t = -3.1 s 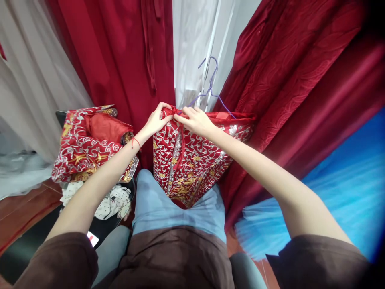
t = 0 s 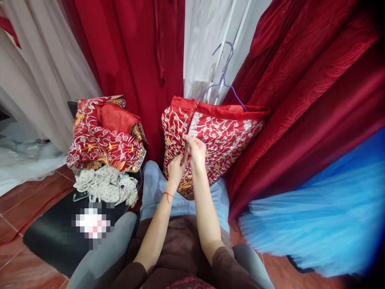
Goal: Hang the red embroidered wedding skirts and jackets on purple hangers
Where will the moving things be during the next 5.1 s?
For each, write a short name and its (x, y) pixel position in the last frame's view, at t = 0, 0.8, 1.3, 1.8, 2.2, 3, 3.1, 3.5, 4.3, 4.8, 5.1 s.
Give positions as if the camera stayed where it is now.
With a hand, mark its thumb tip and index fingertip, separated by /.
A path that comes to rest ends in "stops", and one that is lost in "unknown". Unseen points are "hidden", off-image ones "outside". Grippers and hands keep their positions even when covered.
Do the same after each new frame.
red embroidered skirt: (209, 142) (208, 148) (207, 151) (207, 146) (209, 144) (209, 143) (209, 141) (211, 141) stops
left hand: (185, 158)/(186, 161) (187, 134)/(182, 135) (193, 109)/(191, 112) (183, 151)/(184, 152) (186, 154)/(187, 156) (182, 153)/(181, 153) (182, 151)/(180, 149) (190, 153)/(187, 151) (187, 149)/(187, 150) (177, 147)/(178, 146) (180, 148)/(181, 147)
right hand: (185, 135)/(187, 142) (189, 113)/(191, 120) (193, 130)/(191, 132) (206, 149)/(203, 150) (191, 152)/(188, 148) (189, 153)/(184, 155) (189, 154)/(183, 155) (185, 158)/(180, 159) (185, 160)/(182, 161) (186, 160)/(181, 159) (189, 159)/(186, 157)

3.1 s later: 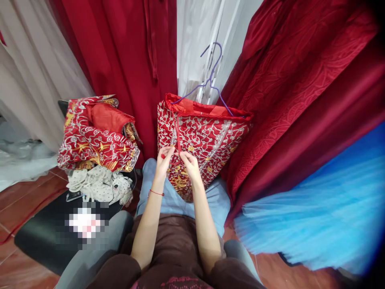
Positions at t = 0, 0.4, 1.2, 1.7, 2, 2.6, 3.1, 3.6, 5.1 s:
red embroidered skirt: (200, 140) (202, 140) (201, 139) (202, 138) (204, 138) (206, 139) (208, 137) (206, 130) (204, 133)
left hand: (174, 150)/(172, 148) (182, 152)/(180, 150) (179, 148)/(180, 149) (169, 147)/(170, 145) (172, 147)/(174, 146) (173, 138)/(176, 139) (174, 110)/(178, 114) (172, 112)/(173, 116) (173, 101)/(171, 95)
right hand: (180, 153)/(175, 154) (177, 157)/(172, 158) (177, 159)/(175, 160) (178, 159)/(174, 158) (181, 158)/(178, 156) (182, 159)/(178, 160) (179, 152)/(175, 158) (177, 110)/(175, 112) (208, 125)/(211, 114)

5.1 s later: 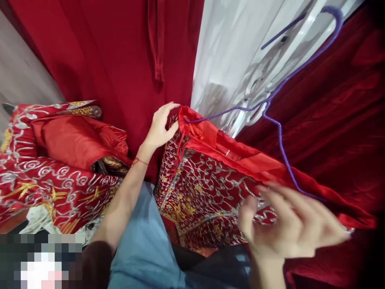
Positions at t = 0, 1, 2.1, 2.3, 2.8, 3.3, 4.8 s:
red embroidered skirt: (226, 189) (208, 174) (218, 176) (221, 176) (218, 175) (224, 174) (218, 182)
left hand: (180, 123)/(179, 111) (165, 124)/(160, 130) (179, 173)/(175, 172) (181, 171)/(181, 165) (171, 146)/(168, 136) (186, 142)/(184, 143) (195, 156)/(192, 154)
right hand: (241, 190)/(255, 180) (270, 142)/(269, 151) (180, 171)/(183, 175) (183, 169)/(185, 174) (197, 161)/(200, 158) (192, 142)/(188, 149) (193, 150)/(186, 147)

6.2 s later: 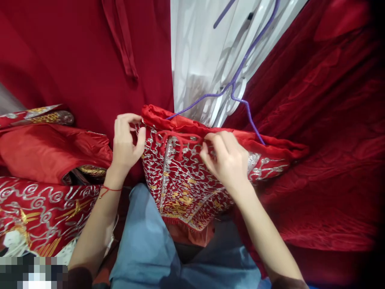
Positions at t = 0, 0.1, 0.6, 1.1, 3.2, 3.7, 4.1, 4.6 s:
red embroidered skirt: (202, 177) (202, 173) (202, 175) (193, 192) (195, 213) (218, 216) stops
red and gold embroidered jacket: (48, 181) (48, 181) (48, 181) (48, 181) hidden (96, 251) (137, 198) (169, 222)
left hand: (148, 130)/(146, 122) (149, 128)/(147, 115) (149, 121)/(151, 117) (155, 128)/(149, 121) unknown
right hand: (207, 145)/(204, 140) (219, 148)/(221, 137) (295, 149)/(294, 148) (273, 139)/(265, 145) (228, 151)/(243, 124) (93, 222)/(63, 208) (169, 166)/(168, 153) (209, 237)/(214, 217)

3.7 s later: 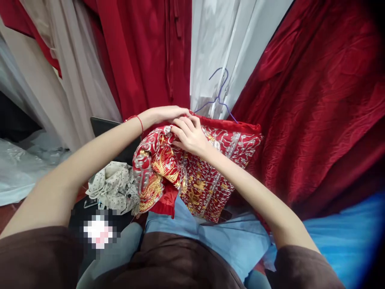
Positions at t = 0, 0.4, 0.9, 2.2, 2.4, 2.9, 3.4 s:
red embroidered skirt: (220, 169) (220, 169) (220, 169) (220, 169) (220, 169) (223, 141) (221, 145)
red and gold embroidered jacket: (161, 167) (174, 156) (190, 182) (185, 169) (187, 163) (168, 152) (169, 156)
left hand: (191, 115)/(189, 126) (169, 142)/(172, 133) (171, 160)/(173, 159) (168, 135)/(172, 139) (173, 137)/(171, 137) (171, 100)/(169, 101) (167, 106)/(164, 107)
right hand: (173, 137)/(167, 130) (195, 129)/(194, 127) (216, 177)/(219, 169) (177, 126)/(186, 133) (177, 125)/(183, 126) (181, 115)/(188, 116) (183, 118)/(189, 124)

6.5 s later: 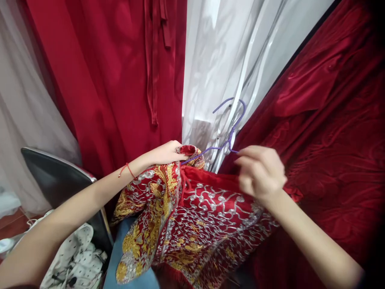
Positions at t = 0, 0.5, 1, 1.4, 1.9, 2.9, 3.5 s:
red and gold embroidered jacket: (150, 205) (156, 204) (162, 201) (162, 198) (173, 180) (172, 190) (213, 168)
left hand: (192, 159)/(187, 162) (211, 165)/(208, 167) (212, 155)/(208, 158) (211, 153)/(205, 158) (208, 153)/(208, 156) (224, 146)/(215, 156) (269, 173)/(275, 146)
right hand: (235, 160)/(228, 156) (216, 186)/(206, 183) unknown

